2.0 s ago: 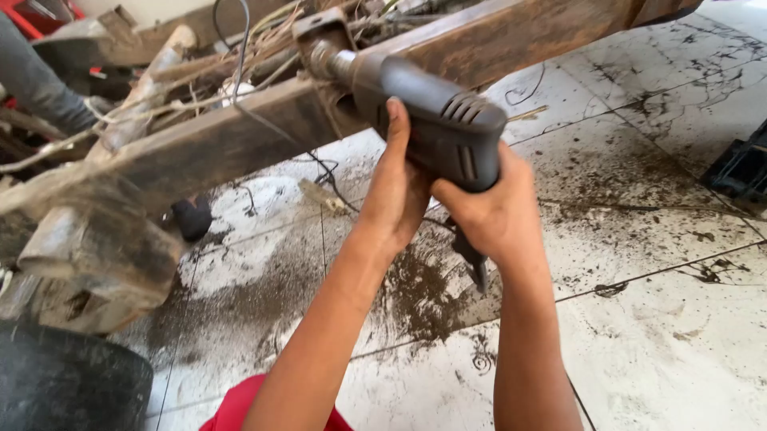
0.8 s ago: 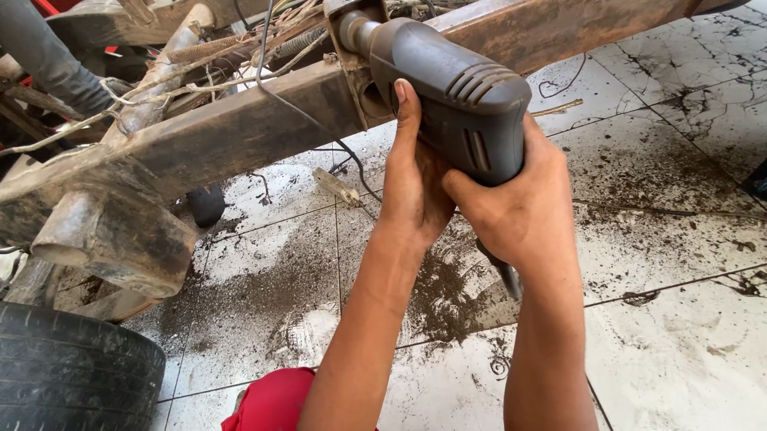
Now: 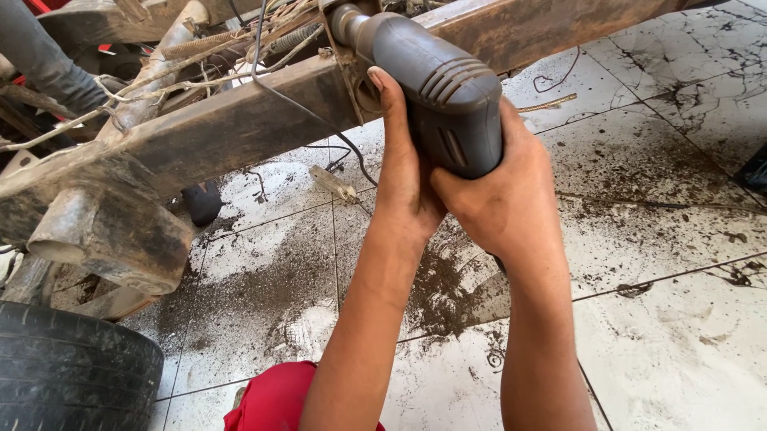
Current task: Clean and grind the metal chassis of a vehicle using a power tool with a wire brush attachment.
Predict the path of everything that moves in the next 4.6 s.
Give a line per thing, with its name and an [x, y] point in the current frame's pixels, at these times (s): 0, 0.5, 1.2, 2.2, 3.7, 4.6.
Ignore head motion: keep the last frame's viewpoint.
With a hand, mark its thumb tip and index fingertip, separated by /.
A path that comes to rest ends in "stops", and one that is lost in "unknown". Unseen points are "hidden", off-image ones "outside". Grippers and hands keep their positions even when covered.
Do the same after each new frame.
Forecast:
dark grey corded drill with wire brush: [431, 84] [430, 88] [439, 97] [441, 100] [359, 159] [380, 151]
left hand: [377, 84]/[446, 74] [389, 70]/[445, 80] [431, 79]/[458, 102] [430, 88]/[466, 103] [309, 144]/[392, 142] [346, 139]/[413, 133]
right hand: [439, 170]/[459, 110] [435, 174]/[460, 118] [435, 168]/[443, 149] [437, 172]/[454, 145] [365, 238]/[390, 194] [374, 229]/[397, 180]

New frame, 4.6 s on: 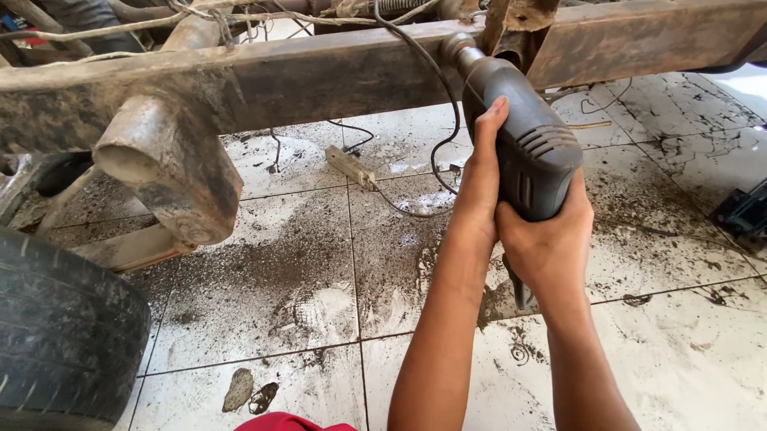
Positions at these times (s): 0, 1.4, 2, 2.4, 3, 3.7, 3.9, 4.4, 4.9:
dark grey corded drill with wire brush: [518, 127] [502, 133] [536, 139] [267, 171] [69, 258] [78, 254] [53, 264] outside outside
left hand: [502, 107]/[521, 123] [479, 108]/[498, 111] [527, 116]/[540, 115] [181, 176]/[274, 136] outside/[106, 227] outside/[117, 243] outside/[98, 252] outside outside
right hand: [504, 199]/[534, 155] [486, 196]/[518, 155] [491, 223]/[535, 191] [320, 273]/[338, 158] [153, 344]/[163, 232] [116, 335]/[120, 303] [91, 343]/[104, 305] [36, 274]/[72, 249] [38, 312]/[67, 276]

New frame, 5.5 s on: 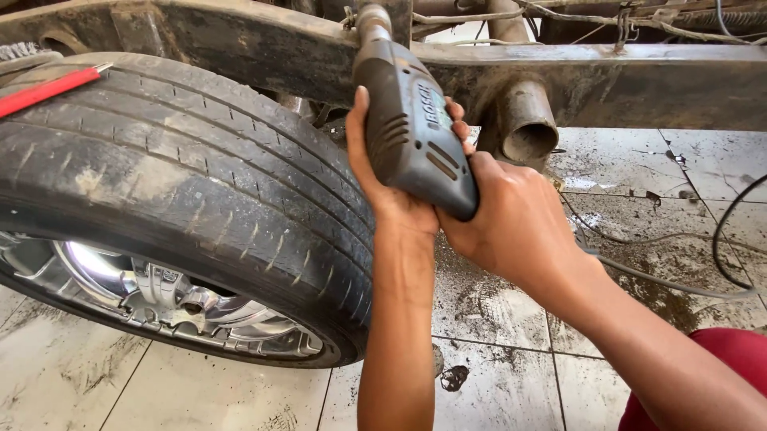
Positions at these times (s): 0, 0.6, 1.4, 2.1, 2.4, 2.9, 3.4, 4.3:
dark grey corded drill with wire brush: [407, 120] [391, 119] [406, 108] [432, 116] [462, 142] [457, 144] [442, 153] [432, 168]
left hand: [352, 100]/[437, 90] [334, 98]/[426, 96] [348, 79]/[443, 83] [383, 93]/[467, 89] [414, 119]/[492, 120] [405, 120]/[485, 120] [391, 130]/[470, 128] [386, 147]/[452, 138]
right hand: [451, 207]/[477, 187] [430, 210]/[461, 184] [444, 199]/[472, 174] [473, 207]/[493, 187] [496, 228]/[514, 207] [491, 226]/[514, 208] [478, 235]/[502, 221] [474, 244]/[493, 224]

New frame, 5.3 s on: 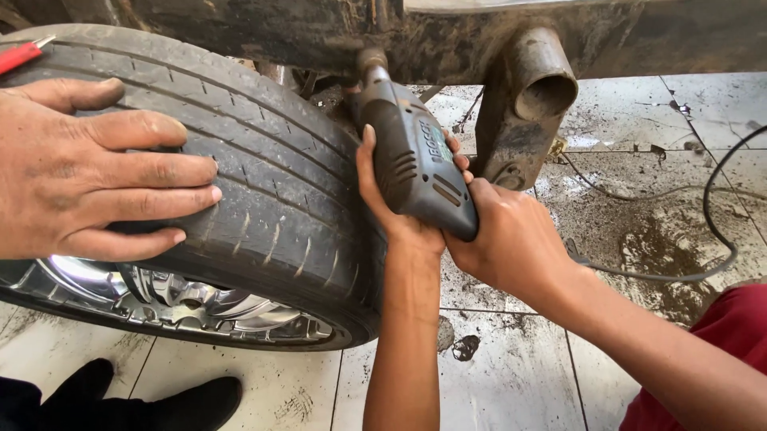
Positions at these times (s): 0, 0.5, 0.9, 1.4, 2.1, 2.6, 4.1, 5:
dark grey corded drill with wire brush: [410, 156] [415, 147] [418, 145] [424, 146] [446, 151] [428, 148] [526, 164] [526, 140]
left hand: [359, 132]/[439, 128] [362, 127]/[442, 117] [365, 125]/[451, 121] [372, 126]/[454, 127] [395, 133]/[475, 132] [376, 127]/[453, 127] [489, 138]/[557, 144] [509, 104]/[560, 137]
right hand: [457, 233]/[479, 211] [461, 228]/[483, 201] [462, 232]/[482, 208] [467, 232]/[487, 208] [481, 235]/[499, 208] [467, 230]/[484, 204] [548, 258]/[558, 227] [516, 234]/[526, 230]

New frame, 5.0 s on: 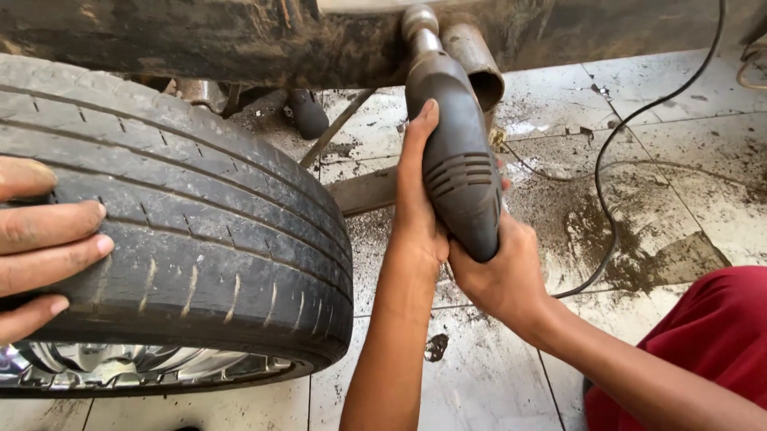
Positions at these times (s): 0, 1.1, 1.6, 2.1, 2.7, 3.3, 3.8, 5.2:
dark grey corded drill with wire brush: [451, 141] [449, 146] [419, 148] [414, 160] [413, 155] [375, 158] [401, 153] [318, 144]
left hand: [425, 107]/[483, 135] [424, 106]/[478, 130] [385, 115]/[438, 123] [371, 131]/[433, 135] [370, 129]/[435, 132] [323, 133]/[393, 130] [355, 129]/[417, 122] [255, 135]/[339, 110]
right hand: [455, 237]/[464, 231] [449, 243]/[455, 238] [438, 239]/[445, 227] [440, 246]/[445, 226] [448, 250]/[451, 229] [415, 244]/[420, 219] [436, 236]/[442, 216] [386, 221]/[391, 196]

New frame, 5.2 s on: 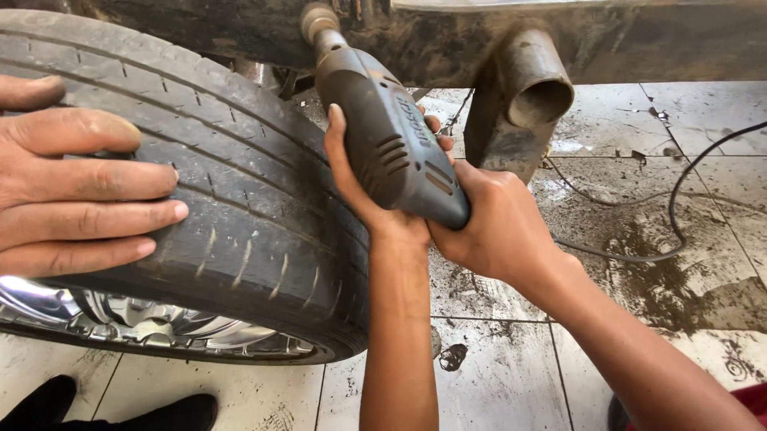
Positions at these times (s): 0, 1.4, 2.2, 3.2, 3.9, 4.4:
dark grey corded drill with wire brush: [381, 132] [460, 137] [460, 145] [456, 132] [445, 135] [443, 129]
left hand: [326, 116]/[406, 100] [434, 111]/[483, 104] [436, 127]/[487, 127] [432, 112]/[480, 113] [420, 110]/[471, 114] [420, 98]/[467, 110]
right hand: [436, 216]/[444, 192] [488, 222]/[491, 215] [488, 229]/[495, 227] [485, 215]/[490, 210] [474, 218]/[479, 212] [467, 215]/[473, 208]

